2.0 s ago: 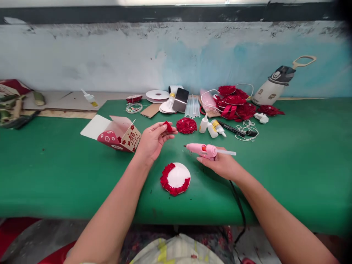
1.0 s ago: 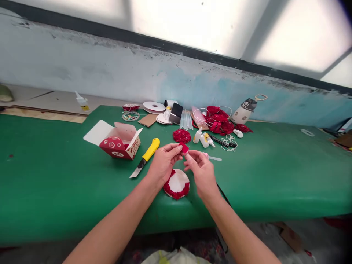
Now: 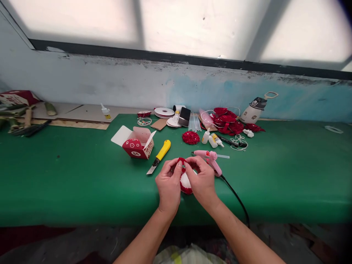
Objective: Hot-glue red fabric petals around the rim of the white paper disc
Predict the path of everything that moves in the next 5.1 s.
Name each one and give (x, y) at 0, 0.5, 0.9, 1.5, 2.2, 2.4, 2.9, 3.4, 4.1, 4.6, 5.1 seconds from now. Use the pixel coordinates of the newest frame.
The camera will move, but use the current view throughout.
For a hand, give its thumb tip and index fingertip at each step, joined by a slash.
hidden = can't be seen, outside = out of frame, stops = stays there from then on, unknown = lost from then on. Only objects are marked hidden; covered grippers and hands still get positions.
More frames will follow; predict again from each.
pink hot glue gun: (210, 156) (210, 156) (210, 156) (210, 156) (210, 156) (210, 156) (210, 156) (210, 156) (211, 151) (209, 149) (208, 153)
red fabric petal: (182, 161) (183, 167) (186, 173) (189, 178) (190, 180) (189, 181) (187, 177) (186, 166) (190, 154) (182, 152) (185, 153)
left hand: (182, 163)/(181, 161) (183, 170)/(185, 167) (185, 176)/(191, 173) (187, 180)/(191, 186) (187, 181)/(192, 182) (186, 182)/(192, 181) (185, 179)/(188, 180) (188, 166)/(186, 167) (191, 154)/(189, 155) (185, 152)/(183, 153) (187, 153)/(185, 154)
right hand: (186, 164)/(185, 165) (189, 171)/(183, 173) (191, 175)/(187, 180) (193, 179)/(192, 183) (194, 181)/(194, 188) (193, 181)/(194, 189) (191, 178)/(191, 184) (239, 153)/(237, 154) (207, 160)/(207, 164) (207, 161)/(205, 165) (206, 166)/(205, 167)

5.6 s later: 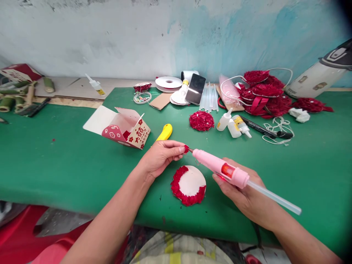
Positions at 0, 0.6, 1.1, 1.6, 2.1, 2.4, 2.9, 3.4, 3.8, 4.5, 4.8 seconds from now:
pink hot glue gun: (224, 169) (224, 171) (222, 170) (225, 173) (218, 169) (215, 167) (215, 170) (215, 169) (217, 167) (213, 171) (217, 175)
red fabric petal: (186, 149) (187, 150) (184, 147) (187, 153) (188, 154) (187, 155) (185, 155) (187, 160) stops
left hand: (188, 150)/(186, 148) (188, 151)/(187, 149) (186, 149)/(185, 147) (189, 154)/(188, 151) (190, 155)/(187, 152) (188, 156)/(187, 154) (184, 155)/(184, 156) (185, 159)/(186, 162) stops
right hand: (217, 177)/(223, 183) (217, 179)/(224, 186) (217, 177)/(227, 186) (223, 185)/(226, 191) (220, 181)/(222, 194) (217, 181)/(218, 190) (216, 183)/(214, 185) (216, 182)/(213, 184) (216, 179)/(220, 188) (212, 182)/(217, 191) (219, 188)/(216, 191)

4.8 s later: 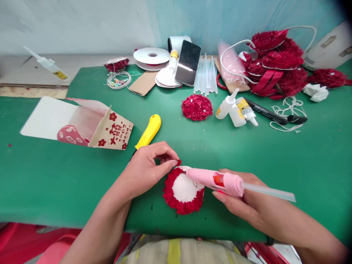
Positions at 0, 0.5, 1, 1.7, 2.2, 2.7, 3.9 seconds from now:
pink hot glue gun: (217, 181) (214, 181) (213, 179) (216, 174) (214, 180) (213, 181) (219, 186)
red fabric petal: (179, 163) (180, 166) (182, 169) stops
left hand: (176, 161)/(178, 165) (176, 164)/(179, 169) (178, 166)/(180, 172) (178, 167)/(180, 172) (179, 168)/(179, 172) stops
right hand: (220, 196)/(216, 197) (217, 195)/(212, 195) (214, 192)/(215, 199) (217, 188)/(217, 197) (216, 195)/(216, 204) (214, 195)/(226, 207) (222, 203)/(239, 209)

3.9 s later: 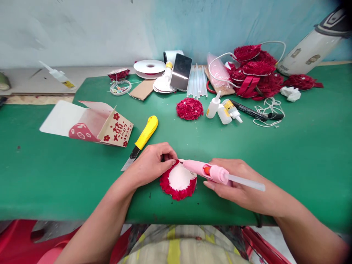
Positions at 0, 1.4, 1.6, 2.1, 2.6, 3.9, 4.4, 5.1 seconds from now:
pink hot glue gun: (207, 171) (204, 165) (204, 167) (206, 166) (210, 167) (203, 176) stops
right hand: (209, 184)/(222, 188) (205, 176)/(201, 182) (205, 178)/(204, 183) (207, 178)/(209, 184) (210, 178)/(217, 190) (206, 184)/(214, 192) (206, 185)/(215, 194) (208, 186)/(214, 194)

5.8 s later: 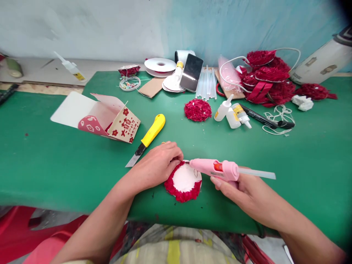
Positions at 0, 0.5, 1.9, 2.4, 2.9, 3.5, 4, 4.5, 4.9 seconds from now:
pink hot glue gun: (217, 169) (218, 171) (210, 179) (209, 182) (209, 182) (206, 188) (206, 187) (205, 187) (208, 180)
right hand: (216, 180)/(223, 195) (217, 181)/(224, 196) (212, 187)/(220, 197) (214, 192)/(213, 198) (214, 191)/(216, 198) (214, 196)/(215, 204) (214, 196)/(211, 201) (212, 194)/(214, 202) (213, 189)/(219, 199)

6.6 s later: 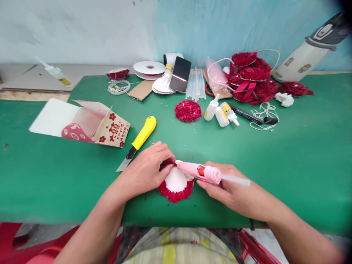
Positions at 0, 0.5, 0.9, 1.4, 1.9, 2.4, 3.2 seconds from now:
pink hot glue gun: (201, 172) (201, 173) (201, 173) (203, 167) (204, 163) (202, 166) (206, 160)
left hand: (173, 164)/(175, 167) (171, 164)/(172, 167) (171, 165)/(176, 165) (173, 162)/(175, 169) (172, 165)/(176, 169) (168, 162)/(172, 159) (172, 163)/(175, 165)
right hand: (201, 182)/(215, 188) (202, 181)/(214, 188) (202, 181)/(215, 188) (203, 179)/(206, 186) (203, 174)/(206, 187) (203, 176)/(205, 190) (206, 172)/(208, 181)

